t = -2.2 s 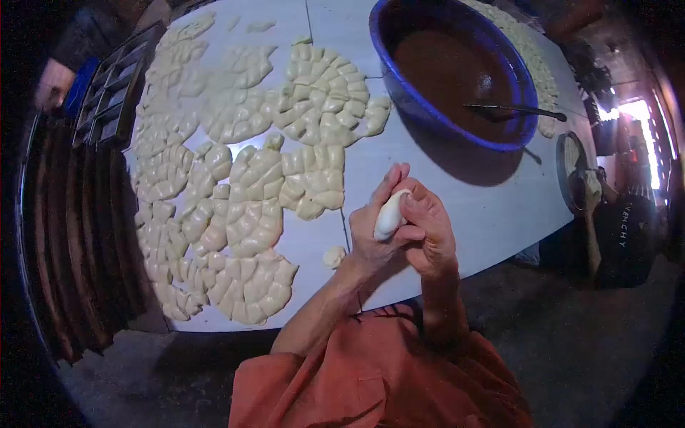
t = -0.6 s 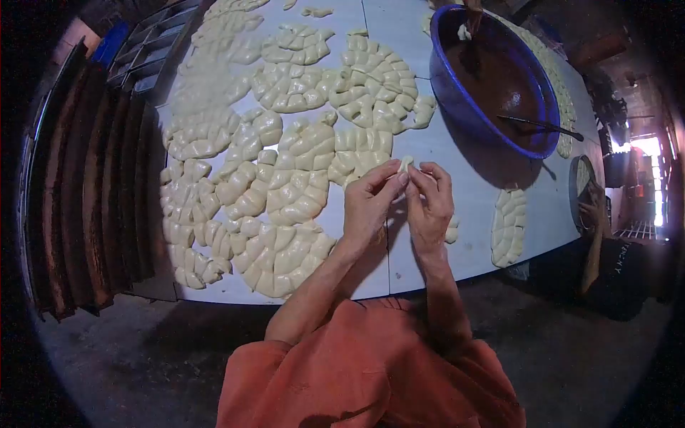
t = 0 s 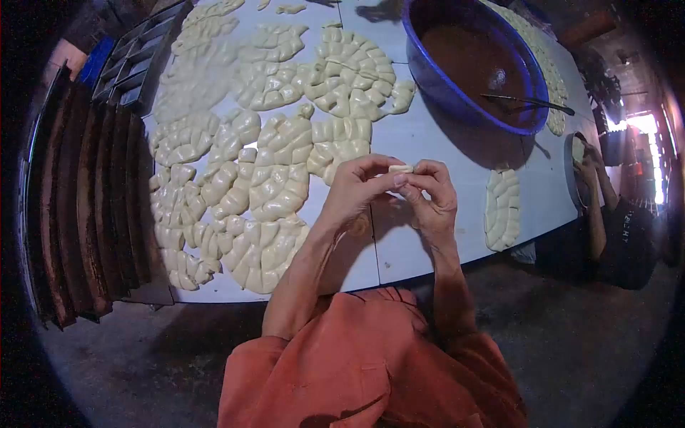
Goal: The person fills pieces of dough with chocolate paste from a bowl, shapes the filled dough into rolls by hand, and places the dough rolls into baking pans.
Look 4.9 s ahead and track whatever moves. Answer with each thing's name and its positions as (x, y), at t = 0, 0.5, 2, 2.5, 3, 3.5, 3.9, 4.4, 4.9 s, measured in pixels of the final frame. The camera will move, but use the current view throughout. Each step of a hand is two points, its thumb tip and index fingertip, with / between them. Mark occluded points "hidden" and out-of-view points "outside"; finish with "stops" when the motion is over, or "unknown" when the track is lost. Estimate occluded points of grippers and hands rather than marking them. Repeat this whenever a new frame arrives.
pale dough piece: (400, 171) (434, 197) (366, 261) (359, 262) (352, 264) (343, 266) hidden hidden hidden
pale dough piece: hidden hidden (306, 235) (297, 237) (313, 231) (364, 215) (372, 216) (481, 179) (468, 106)
left hand: (399, 171)/(401, 163) (431, 189)/(433, 186) (339, 283)/(334, 237) (287, 252)/(279, 230) (299, 247)/(287, 216) (297, 242)/(298, 219) (369, 224)/(363, 212) (501, 200)/(471, 134) (442, 194)/(429, 173)
right hand: (398, 192)/(404, 170) (438, 192)/(449, 181) (369, 269)/(368, 246) (297, 244)/(301, 232) (303, 236)/(308, 225) (372, 214)/(367, 196) (372, 216)/(371, 207) (484, 173)/(476, 157) (465, 103)/(466, 101)

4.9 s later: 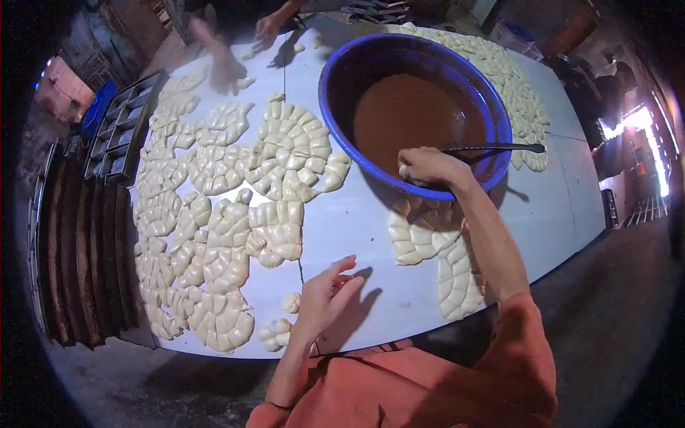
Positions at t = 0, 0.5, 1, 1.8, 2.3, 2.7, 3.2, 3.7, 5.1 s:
pale dough piece: (406, 171) (414, 179) (306, 273) (271, 275) (275, 301) (288, 327) (283, 328) (278, 328) hidden
small round dough piece: (291, 303) (291, 303) (291, 303) (291, 303) (291, 303) (291, 303) (291, 303) (295, 292) (413, 164)
left hand: (359, 279)/(350, 256) (376, 264)/(376, 242) (288, 269)/(298, 261) (268, 275)/(275, 264) (269, 296)/(276, 287) (280, 343)/(256, 308) (286, 339)/(277, 318) (284, 346)/(253, 304) (343, 259)/(342, 244)
right hand: (401, 169)/(406, 165) (410, 150)/(406, 155) (309, 283)/(309, 257) (284, 290)/(273, 274) (277, 289)/(278, 280) (299, 324)/(296, 314) (296, 335)/(284, 318) (286, 296)/(283, 285) (408, 158)/(410, 154)

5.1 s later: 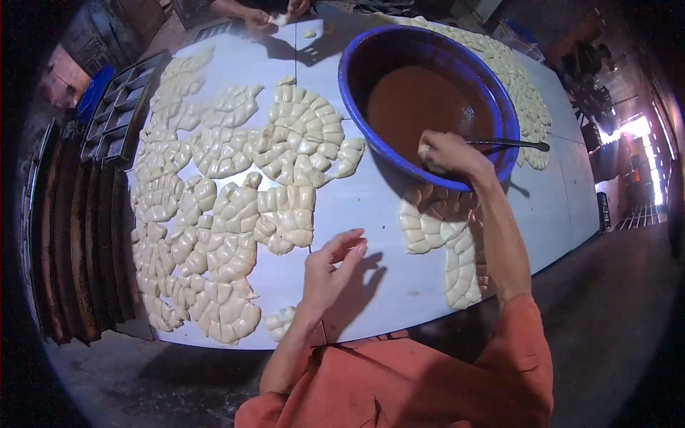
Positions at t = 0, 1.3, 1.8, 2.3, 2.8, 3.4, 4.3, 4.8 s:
small round dough piece: (426, 154) (321, 278) (322, 280) (318, 297) (319, 317) hidden hidden hidden
pale dough piece: hidden hidden hidden hidden hidden (233, 296) (257, 291) (247, 296)
cluster of filled dough rolls: (281, 322) (281, 322) (281, 322) (281, 322) (310, 319) (287, 323) stops
left hand: (362, 245)/(359, 230) (311, 258)/(317, 250) (309, 277)/(320, 267) (309, 288)/(320, 282) (312, 326)/(305, 300) (234, 309)/(219, 300) (232, 303)/(221, 283) (235, 301)/(232, 293)
right hand: (424, 148)/(424, 145) (320, 266)/(317, 254) (314, 289)/(322, 270) (315, 300)/(316, 286) (325, 316)/(324, 307) (241, 297)/(234, 284) (250, 294)/(253, 281) (238, 310)/(245, 293)

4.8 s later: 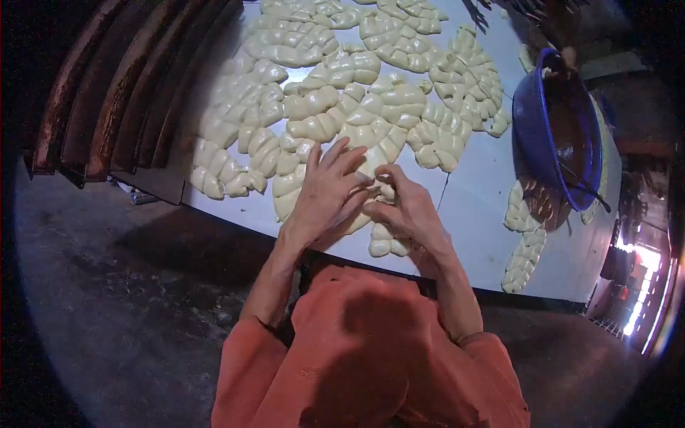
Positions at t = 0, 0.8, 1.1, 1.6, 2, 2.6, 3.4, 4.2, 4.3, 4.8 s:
pale dough piece: (386, 193) (415, 219) (429, 232) (443, 208) (503, 212) (552, 158) (531, 184) (479, 197) (482, 197) (470, 205)
left hand: (364, 192)/(364, 182) (374, 202)/(379, 170) (369, 198)/(373, 185) (435, 206)/(433, 189) (519, 222)/(513, 170) (512, 209)/(508, 191) (523, 173)/(528, 180) (484, 178)/(478, 174) (486, 184)/(480, 181) (483, 208)/(478, 197)
right hand: (370, 203)/(380, 188) (380, 193)/(381, 179) (421, 235)/(419, 230) (448, 200)/(445, 193) (497, 211)/(504, 199) (555, 150)/(552, 149) (549, 166)/(543, 162) (479, 213)/(481, 190) (481, 209)/(484, 190) (480, 190)/(481, 194)

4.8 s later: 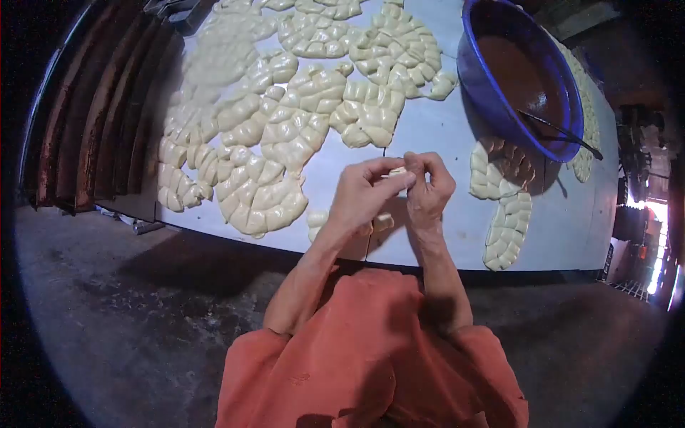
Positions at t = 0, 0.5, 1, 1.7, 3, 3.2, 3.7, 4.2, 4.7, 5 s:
pale dough piece: (398, 174) (380, 210) (378, 207) hidden hidden hidden hidden hidden hidden hidden
cluster of filled dough rolls: (348, 225) (363, 220) (354, 219) (343, 224) hidden hidden hidden hidden hidden hidden
left hand: (406, 173)/(406, 164) (367, 233)/(366, 187) (338, 248)/(330, 192) (335, 234)/(335, 211) unknown
right hand: (407, 155)/(413, 160) (389, 210)/(384, 200) (375, 230)/(382, 187) (347, 231)/(345, 207) unknown

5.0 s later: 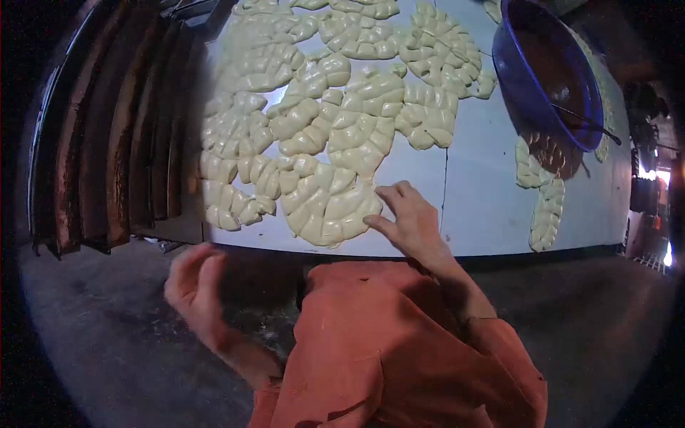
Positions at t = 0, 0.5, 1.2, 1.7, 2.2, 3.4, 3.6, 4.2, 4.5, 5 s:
pale dough piece: (369, 209) (383, 211) (405, 237) (395, 222) (438, 234) (555, 98) (529, 106) (502, 124) (448, 135) (421, 151)
left hand: (210, 256)/(204, 244) (361, 210)/(381, 190) (353, 202)/(359, 185) (379, 229)/(378, 215) (369, 222)/(371, 201) (509, 154)/(500, 127) (488, 147)/(479, 132) (493, 112)/(502, 119) (444, 124)/(443, 122) (425, 123)/(423, 126)
right hand: (372, 211)/(384, 190) (392, 206)/(394, 192) (403, 239)/(401, 229) (384, 227)/(385, 217) (429, 234)/(428, 221) (563, 87)/(559, 85) (539, 101)/(534, 95) (523, 107)/(517, 101) (449, 147)/(460, 120) (425, 160)/(424, 139)

